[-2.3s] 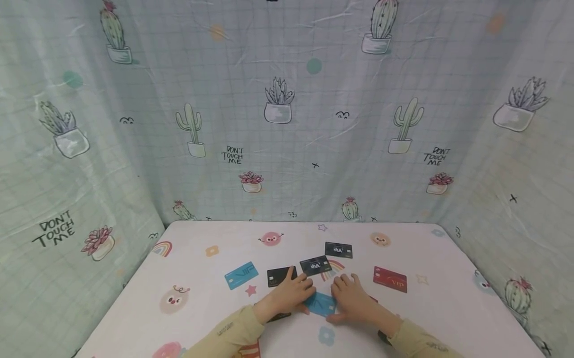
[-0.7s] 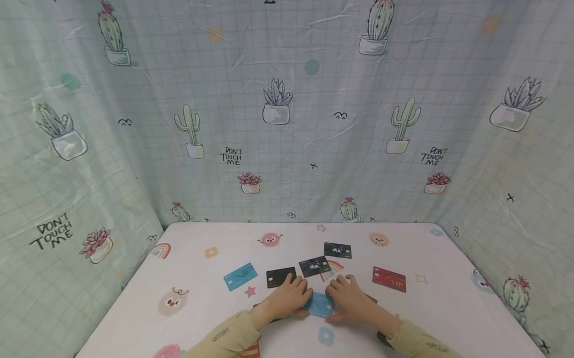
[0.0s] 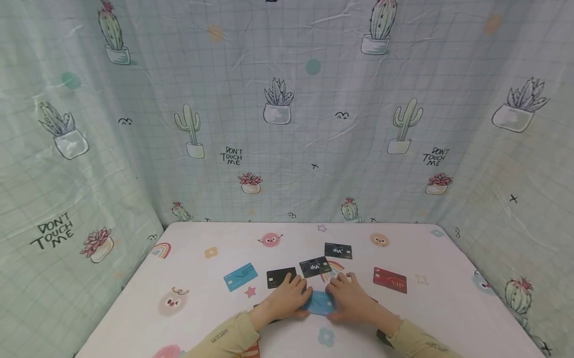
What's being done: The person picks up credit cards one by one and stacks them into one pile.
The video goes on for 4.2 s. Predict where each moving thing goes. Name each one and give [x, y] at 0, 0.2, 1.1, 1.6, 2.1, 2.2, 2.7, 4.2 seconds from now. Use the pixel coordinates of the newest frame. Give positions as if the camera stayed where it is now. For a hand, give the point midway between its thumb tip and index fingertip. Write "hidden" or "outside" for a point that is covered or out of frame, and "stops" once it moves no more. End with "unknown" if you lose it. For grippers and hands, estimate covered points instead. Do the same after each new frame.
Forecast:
light blue VIP card: [319, 302] [319, 300] [320, 293] stops
right hand: [325, 307] [325, 304] [327, 295] [327, 290] stops

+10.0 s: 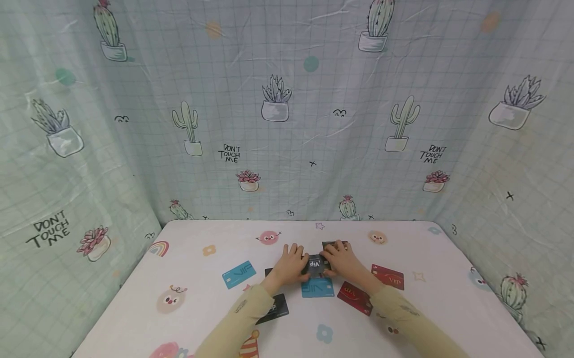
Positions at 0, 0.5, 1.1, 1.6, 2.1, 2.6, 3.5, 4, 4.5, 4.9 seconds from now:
black VIP card: [314, 264] [316, 266] [316, 274] [317, 279] [317, 285] stops
left hand: [307, 267] [307, 268] [306, 277] [306, 282] [305, 289] stops
right hand: [320, 264] [321, 268] [322, 275] [325, 280] [327, 287] stops

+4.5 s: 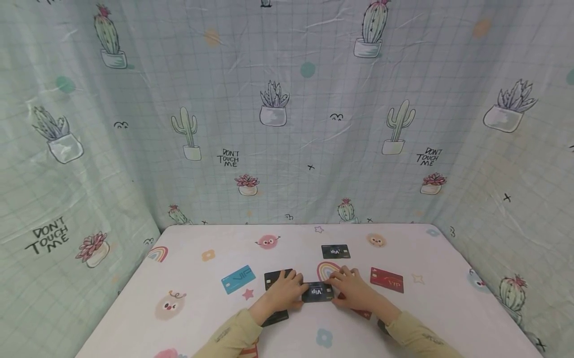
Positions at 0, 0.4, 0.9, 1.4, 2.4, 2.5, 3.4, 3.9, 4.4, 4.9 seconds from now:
left hand: [304, 297] [304, 296] [305, 296] [305, 296] [304, 295] [304, 295] [274, 317] [252, 322] [252, 331] [257, 327]
right hand: [326, 293] [327, 293] [327, 293] [327, 294] [329, 291] [329, 291] [319, 300] [295, 304] [283, 306] [280, 313]

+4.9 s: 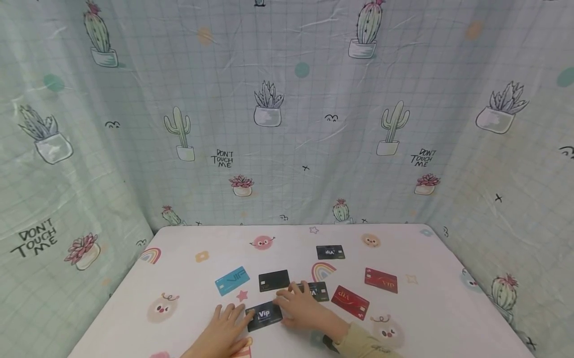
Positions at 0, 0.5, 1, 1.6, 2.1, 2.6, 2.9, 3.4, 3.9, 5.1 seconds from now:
black VIP card: [264, 315] [264, 314] [264, 315] [265, 316] [265, 315] [265, 316] [265, 316] [265, 316] [265, 315] [277, 310]
left hand: [251, 329] [251, 330] [253, 328] [253, 326] [254, 324] [255, 324] [255, 322] [256, 322] [256, 322] [266, 315]

